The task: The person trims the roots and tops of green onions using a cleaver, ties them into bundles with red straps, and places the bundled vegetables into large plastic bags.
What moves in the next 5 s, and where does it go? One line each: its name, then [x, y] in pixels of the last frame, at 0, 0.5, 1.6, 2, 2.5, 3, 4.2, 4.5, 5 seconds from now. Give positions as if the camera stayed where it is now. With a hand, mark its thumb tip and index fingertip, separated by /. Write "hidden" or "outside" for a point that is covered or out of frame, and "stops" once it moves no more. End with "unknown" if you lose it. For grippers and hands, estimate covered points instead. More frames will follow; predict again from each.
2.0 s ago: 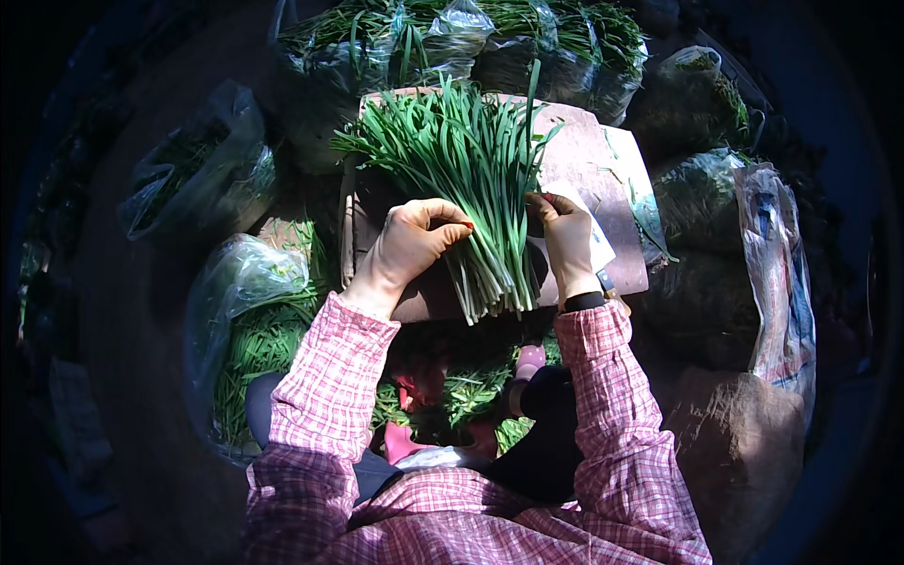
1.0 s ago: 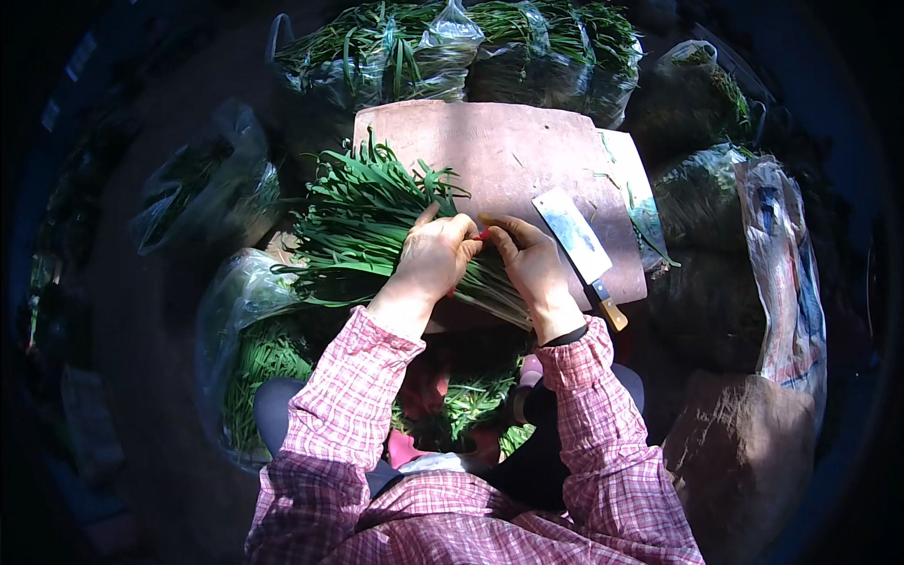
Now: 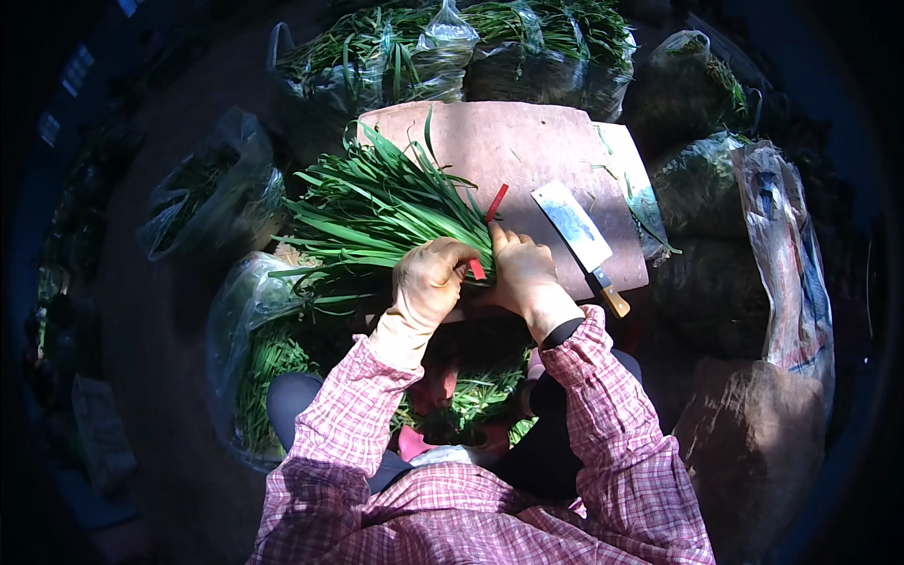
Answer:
red strap: [483, 247] [485, 225] [498, 208] [479, 213] [464, 265] [469, 255] [486, 222] [490, 213] [477, 244]
left hand: [469, 266]/[472, 255] [473, 225]/[476, 220] [484, 220]/[488, 213] [468, 219]/[468, 216] [477, 230]/[477, 223] [479, 230]/[474, 225] [502, 225]/[503, 227] [483, 216]/[483, 223] [477, 245]/[469, 255]
right hand: [484, 290]/[499, 226] [503, 267]/[496, 239] [507, 191]/[517, 197] [487, 215]/[492, 206] [471, 246]/[470, 242] [489, 222]/[496, 218] [502, 212]/[497, 211] [491, 214]/[490, 214] [481, 227]/[487, 226]

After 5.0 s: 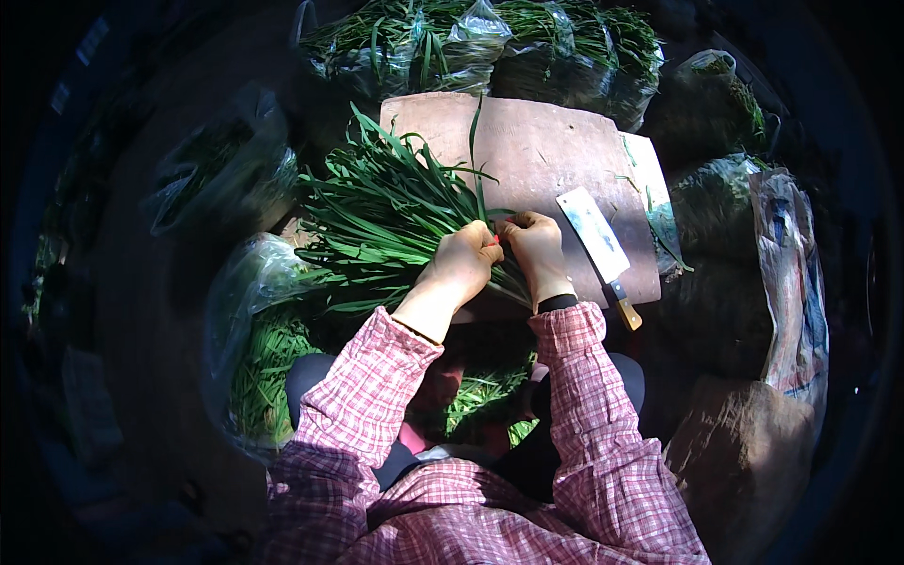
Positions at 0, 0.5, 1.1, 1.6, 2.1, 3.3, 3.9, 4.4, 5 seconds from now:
bunch of green onions: [414, 223] [410, 218] [401, 215] [411, 217] [411, 210] [415, 226] [400, 239] stops
red strap: [494, 240] [489, 223] [481, 245] [500, 230] [477, 262] hidden [445, 226] stops
cleaver with wooden handle: [599, 246] [599, 246] [599, 246] [599, 246] [599, 246] [578, 237] [570, 249] [542, 260] [529, 227]
left hand: [497, 242]/[488, 251] [495, 244]/[498, 209] [484, 220]/[477, 188] [500, 244]/[499, 236] [485, 236]/[489, 228] [515, 238]/[514, 227] [499, 282]/[502, 225] [501, 270]/[497, 233] [501, 272]/[498, 236]
right hand: [501, 224]/[506, 223] [505, 243]/[511, 242] [492, 241]/[505, 233] [507, 217]/[511, 214] [488, 215]/[494, 216] [597, 265]/[600, 243] [563, 302]/[569, 282] [543, 314]/[550, 316] [532, 281]/[531, 282]

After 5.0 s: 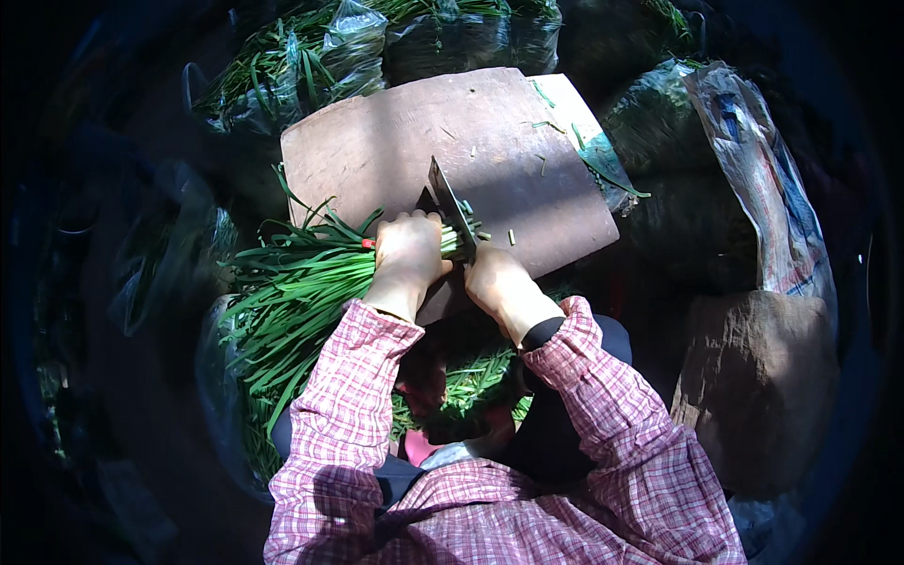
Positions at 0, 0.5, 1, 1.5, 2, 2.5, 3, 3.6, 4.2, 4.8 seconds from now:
bunch of green onions: [339, 271] [335, 271] [307, 271] [313, 266] [309, 262] [284, 281] [292, 260] [310, 268] [315, 274] [347, 289]
red strap: [367, 244] [367, 244] [391, 282] [393, 285] [395, 285] [390, 286] [384, 287] [390, 290] [388, 285] [385, 280]
cleaver with wooden handle: [455, 215] [455, 210] [477, 217] [471, 207] stops
left hand: [444, 268]/[429, 233] [442, 277]/[431, 229] [419, 230]/[417, 220] [431, 233]/[427, 232] [434, 241]/[421, 239] [438, 254]/[439, 235] [429, 264]/[422, 246] [434, 235]/[426, 228] [428, 281]/[409, 224] [392, 240]/[368, 200]
right hand: [475, 268]/[477, 268] [476, 257]/[477, 257] [512, 232]/[512, 234] [458, 246]/[456, 238] [460, 250]/[452, 243] [450, 250]/[448, 243] [450, 253]/[448, 243] [452, 250]/[448, 242] [469, 228]/[463, 215] [450, 311]/[454, 305]

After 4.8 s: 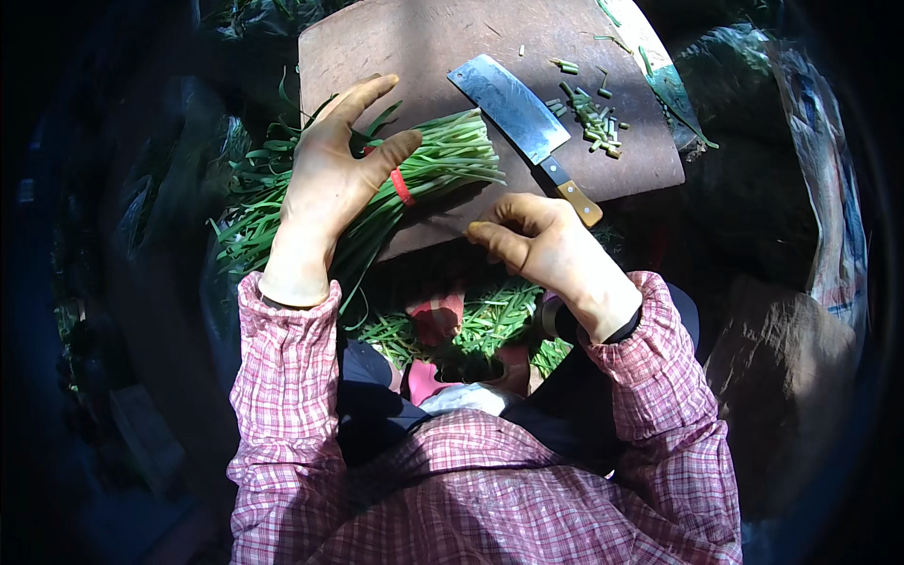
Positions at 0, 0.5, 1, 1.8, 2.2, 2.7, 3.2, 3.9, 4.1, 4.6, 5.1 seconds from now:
bunch of green onions: [360, 205] [360, 205] [360, 205] [326, 195] [324, 198] [326, 196] [327, 193] [330, 194] [329, 193] [334, 189] [327, 196]
red cloth: [435, 314] [460, 315] [498, 316] [408, 125] [427, 123] [485, 98] [465, 86] [498, 99] [449, 111] [475, 118] [531, 102]
left hand: [412, 134]/[386, 85] [444, 316]/[445, 278] [464, 290]/[466, 246] [437, 209]/[414, 154] [429, 213]/[415, 142] [444, 205]/[422, 138] [437, 206]/[420, 132] [439, 204]/[422, 129] [438, 205]/[420, 130] [439, 205]/[424, 135] [441, 203]/[424, 126]
right hand: [477, 231]/[482, 225] [444, 321]/[445, 308] [535, 307]/[540, 292] [462, 145]/[453, 125] [481, 143]/[457, 132] [514, 124]/[513, 110] [519, 116]/[500, 91] [524, 103]/[528, 93] [489, 122]/[492, 107] [515, 144]/[499, 121] [565, 132]/[553, 103]

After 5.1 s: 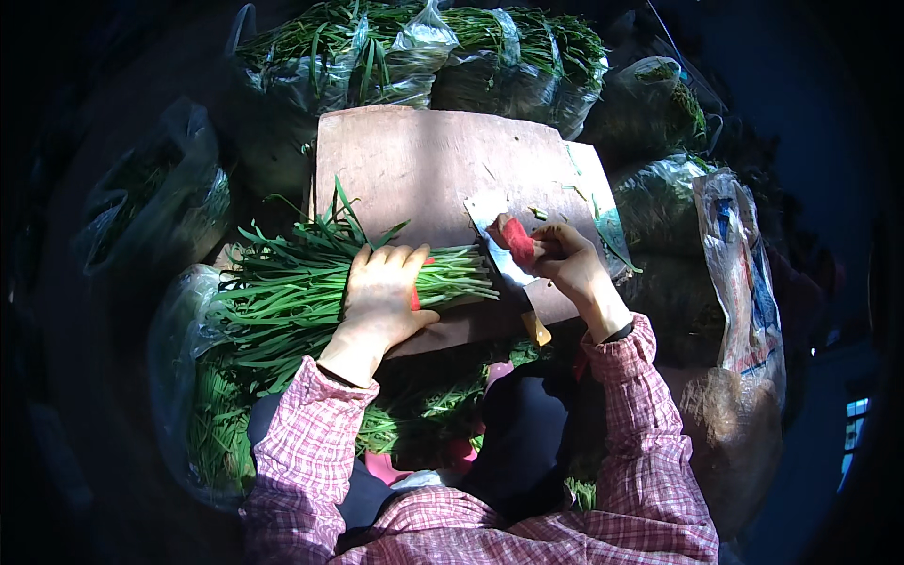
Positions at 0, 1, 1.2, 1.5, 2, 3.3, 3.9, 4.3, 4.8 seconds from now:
bunch of green onions: [332, 290] [326, 266] [333, 268] [327, 272] [336, 276] [319, 278] [312, 282] [316, 274] [317, 274]
red strap: [415, 297] [415, 297] [415, 297] [415, 297] [400, 287] hidden hidden [395, 295] [395, 295]
red cloth: [517, 243] [467, 234] [487, 232] [466, 242] [539, 269] [546, 242] [516, 240] [536, 234] [516, 250]
left hand: [429, 313]/[429, 247] [438, 254]/[436, 238] [448, 252]/[440, 245] [447, 268]/[429, 225] [390, 311]/[418, 255] [400, 319]/[408, 276] [397, 308]/[407, 266] [400, 309]/[408, 265] [401, 314]/[403, 258]
right hand: [536, 267]/[530, 243] [466, 252]/[466, 229] [485, 247]/[487, 234] [483, 254]/[479, 233] [529, 270]/[525, 255] [456, 280]/[450, 278] [505, 275]/[493, 266] [489, 285]/[492, 279] [539, 270]/[537, 251]

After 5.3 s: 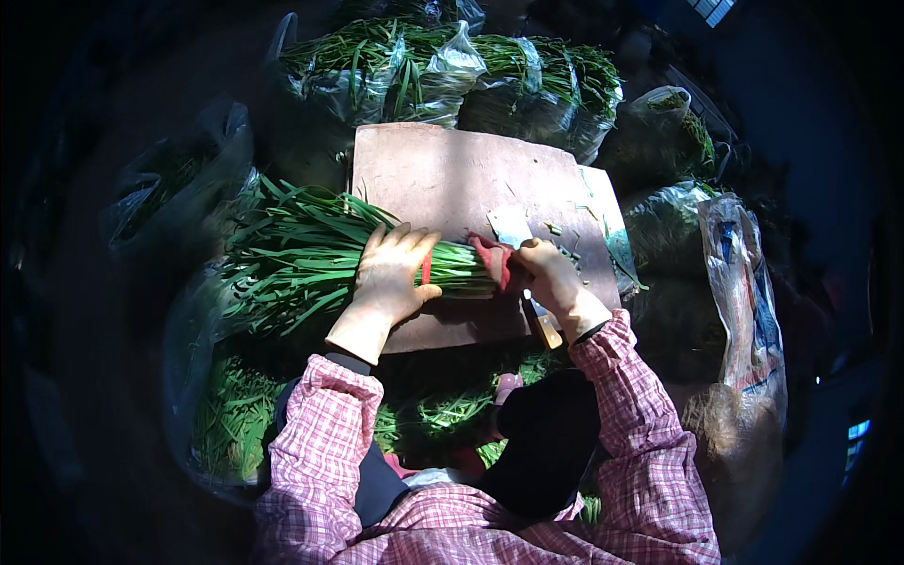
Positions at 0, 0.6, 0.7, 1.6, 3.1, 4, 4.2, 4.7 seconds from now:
bunch of green onions: [346, 258] [357, 243] [364, 257] [409, 259] [434, 234] [428, 229] [424, 235] [425, 236]
red strap: [427, 267] [409, 277] [398, 308] [401, 325] [443, 290] [436, 300] stops
red cloth: [499, 263] [531, 271] [531, 271] [531, 271] [526, 262] [427, 349] [483, 399] [515, 292]
left hand: [428, 291]/[432, 235] [420, 325]/[419, 326] [417, 329]/[413, 323] [419, 344]/[398, 317] [423, 318]/[403, 280] [432, 284]/[441, 260] [423, 285]/[429, 261] [379, 288]/[414, 252]
right hand: [517, 280]/[515, 268] [441, 322]/[452, 280] [424, 363]/[444, 321] [445, 300]/[447, 279] [540, 270]/[541, 257] [449, 366]/[444, 360] [497, 385]/[494, 375] [534, 287]/[543, 265]

